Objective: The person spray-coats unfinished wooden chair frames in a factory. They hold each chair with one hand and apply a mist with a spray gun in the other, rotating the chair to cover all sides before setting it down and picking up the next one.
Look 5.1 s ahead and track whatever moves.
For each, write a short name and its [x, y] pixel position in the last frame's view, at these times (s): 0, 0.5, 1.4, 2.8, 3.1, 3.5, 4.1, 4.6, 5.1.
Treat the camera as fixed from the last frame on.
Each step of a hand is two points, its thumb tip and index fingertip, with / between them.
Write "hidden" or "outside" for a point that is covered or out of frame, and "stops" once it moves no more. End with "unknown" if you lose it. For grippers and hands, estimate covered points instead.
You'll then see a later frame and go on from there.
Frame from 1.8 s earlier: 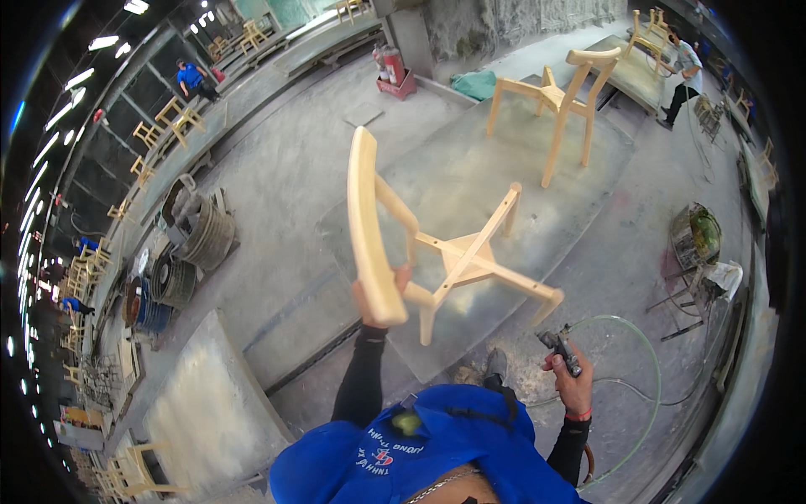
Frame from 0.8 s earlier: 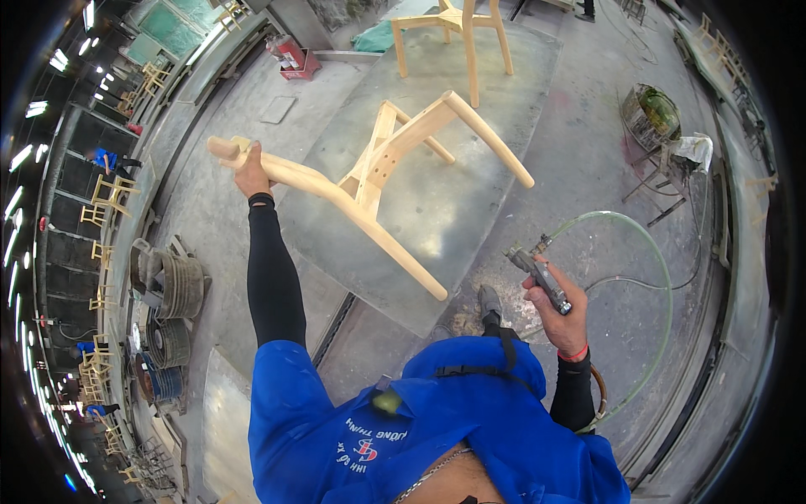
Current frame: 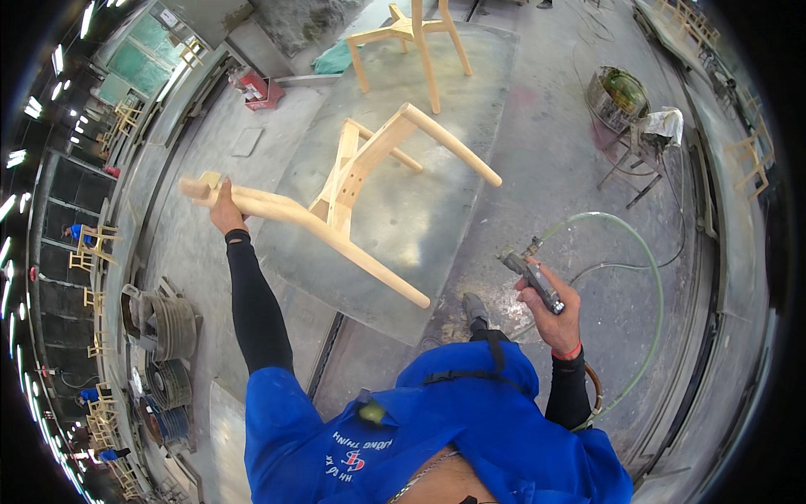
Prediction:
wooden chair frame: [338, 202] [370, 202] [315, 185] [303, 162] [302, 160] [307, 159] [305, 151] [310, 139] [315, 132]
metal spray gun with hose: [533, 277] [570, 240] [511, 220] [469, 169] [435, 173] [457, 167] [478, 214] [479, 234] [433, 167]
left hand: [225, 179]/[226, 185] [295, 231]/[285, 237] [409, 227]/[381, 228] [298, 222]/[289, 225] [296, 216]/[288, 221] [293, 219]/[290, 222] [283, 196]/[270, 198] [277, 179]/[269, 188] [287, 179]/[277, 190]
right hand: [521, 293]/[528, 260] [563, 246]/[567, 228] [506, 232]/[509, 210] [467, 182]/[456, 162] [437, 186]/[427, 163] [456, 181]/[448, 158] [477, 230]/[464, 204] [482, 248]/[469, 226] [433, 178]/[430, 158]

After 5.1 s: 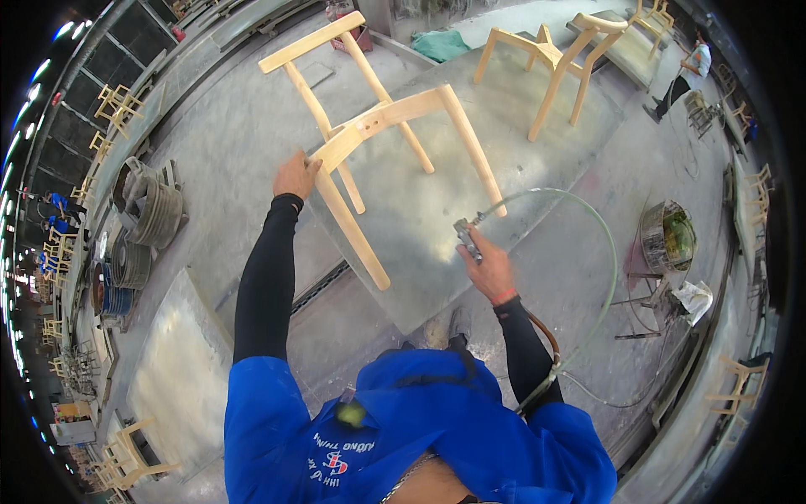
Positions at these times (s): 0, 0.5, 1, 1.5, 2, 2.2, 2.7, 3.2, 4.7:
wooden chair frame: [371, 126] [372, 119] [379, 113] [386, 108] [389, 112] [399, 111] [423, 113] [438, 137] [460, 107]
metal spray gun with hose: [467, 238] [440, 221] [417, 215] [441, 206] [540, 256] [571, 309] [618, 290] [600, 296] [588, 308]
left hand: [319, 161]/[304, 166] [327, 170]/[312, 171] [332, 165]/[316, 168] [335, 161]/[321, 160] [334, 147]/[320, 149] [330, 145]/[316, 147] [337, 163]/[321, 164] [413, 253]/[400, 246] [378, 181]/[360, 166]
right hand: [461, 250]/[469, 227] [436, 227]/[441, 210] [423, 229]/[419, 202] [437, 219]/[443, 195] [525, 272]/[546, 243] [558, 322]/[573, 298] [609, 302]/[618, 275] [594, 299]/[599, 287] [582, 313]/[592, 302]

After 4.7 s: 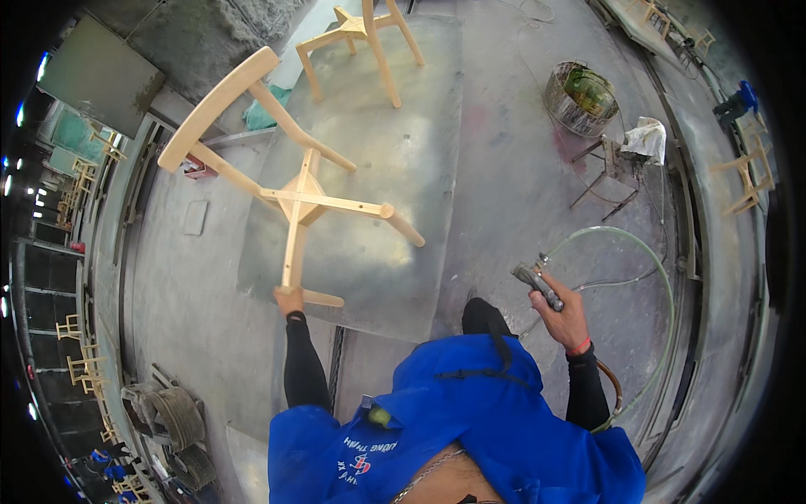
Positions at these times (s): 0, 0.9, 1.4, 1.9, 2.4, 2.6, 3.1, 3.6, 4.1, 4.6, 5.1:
wooden chair frame: [297, 192] [307, 173] [307, 173] [301, 165] [310, 163] [321, 165] [320, 165] [316, 165] [315, 162] stops
metal spray gun with hose: [538, 285] [505, 214] [485, 163] [505, 188] [531, 170] [522, 155] [501, 97] [500, 69] [536, 141] [530, 143] [510, 141]
left hand: [299, 287]/[277, 285] [388, 324]/[383, 327] [417, 342]/[410, 346] [378, 226]/[359, 236] [373, 238]/[365, 242] [368, 273]/[362, 274] [330, 261]/[325, 267] [322, 258]/[312, 260] [315, 250]/[299, 249] [285, 246]/[293, 243] [288, 241]/[298, 235]
right hand: [533, 296]/[538, 274] [507, 222]/[497, 212] [490, 163]/[478, 173] [503, 195]/[499, 196] [531, 177]/[520, 170] [521, 161]/[511, 152] [511, 106]/[490, 92] [513, 80]/[489, 63] [533, 147]/[528, 137] [532, 151]/[518, 138] [513, 151]/[498, 135]

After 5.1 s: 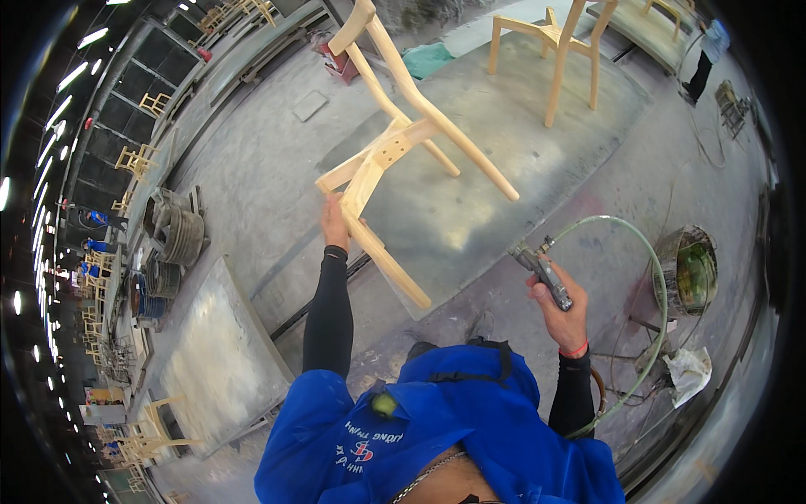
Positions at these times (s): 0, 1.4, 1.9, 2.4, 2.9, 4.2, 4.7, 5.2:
wooden chair frame: [390, 146] [432, 114] [425, 96] [458, 143] [416, 103] [451, 85] [481, 83] [481, 90]
metal spray gun with hose: [543, 273] [552, 295] [547, 311] [537, 298] [542, 302] [519, 296] [501, 295] [492, 263]
left hand: [328, 196]/[343, 195] [369, 170]/[358, 137] [448, 128]/[441, 124] [400, 206]/[392, 194] [359, 83]/[357, 86] [386, 53]/[380, 47] outside outside
right hand: [534, 285]/[540, 257] [543, 293]/[552, 283] [537, 309]/[548, 298] [526, 299]/[538, 289] [534, 302]/[539, 287] [505, 300]/[521, 285] [487, 298]/[502, 280] [477, 272]/[492, 246]

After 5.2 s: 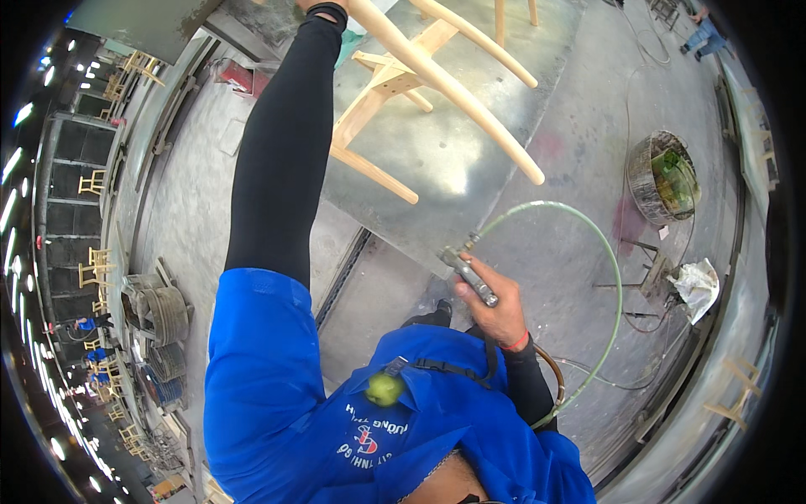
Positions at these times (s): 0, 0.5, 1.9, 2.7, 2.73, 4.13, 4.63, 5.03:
wooden chair frame: [401, 73] [398, 75] [406, 60] [427, 55] [426, 57] [442, 17] stops
metal spray gun with hose: [469, 275] [470, 264] [519, 281] [544, 352] [543, 350] [527, 302] [582, 190] [613, 189]
left hand: outside outside outside outside outside [444, 177]/[433, 163] [367, 300]/[365, 302] [392, 273]/[392, 274]
right hand: [456, 290]/[464, 257] [460, 269]/[470, 250] [503, 291]/[518, 266] [534, 356]/[547, 342] [532, 354]/[545, 340] [515, 307]/[530, 288] [567, 206]/[590, 167] [596, 207]/[617, 164]

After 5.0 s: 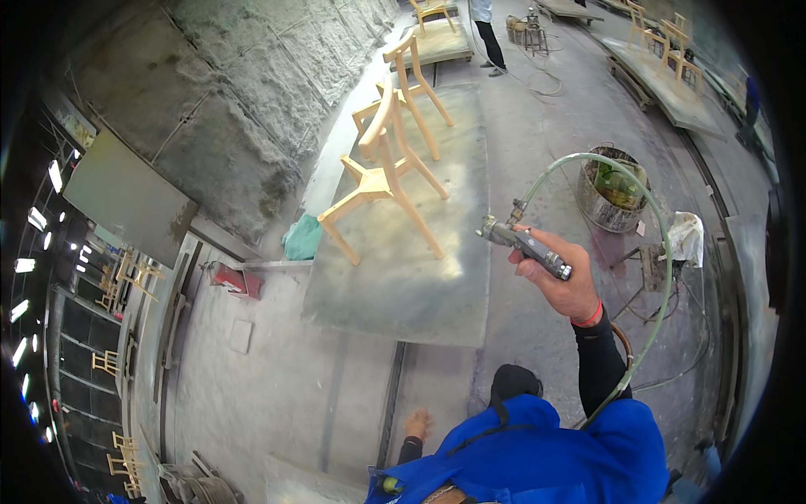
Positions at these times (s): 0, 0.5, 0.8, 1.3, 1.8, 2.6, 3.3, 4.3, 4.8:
metal spray gun with hose: [524, 246] [528, 130] [508, 151] [457, 362] [419, 490] outside hidden hidden hidden
left hand: [424, 411]/[426, 413] [427, 419]/[430, 423] [467, 394]/[465, 395] [492, 434]/[496, 438] [510, 496]/[518, 490] outside outside unknown
right hand: [520, 265]/[518, 228] [524, 140]/[522, 123] [506, 161]/[502, 156] [463, 363]/[461, 363] [429, 490]/[424, 490] outside unknown

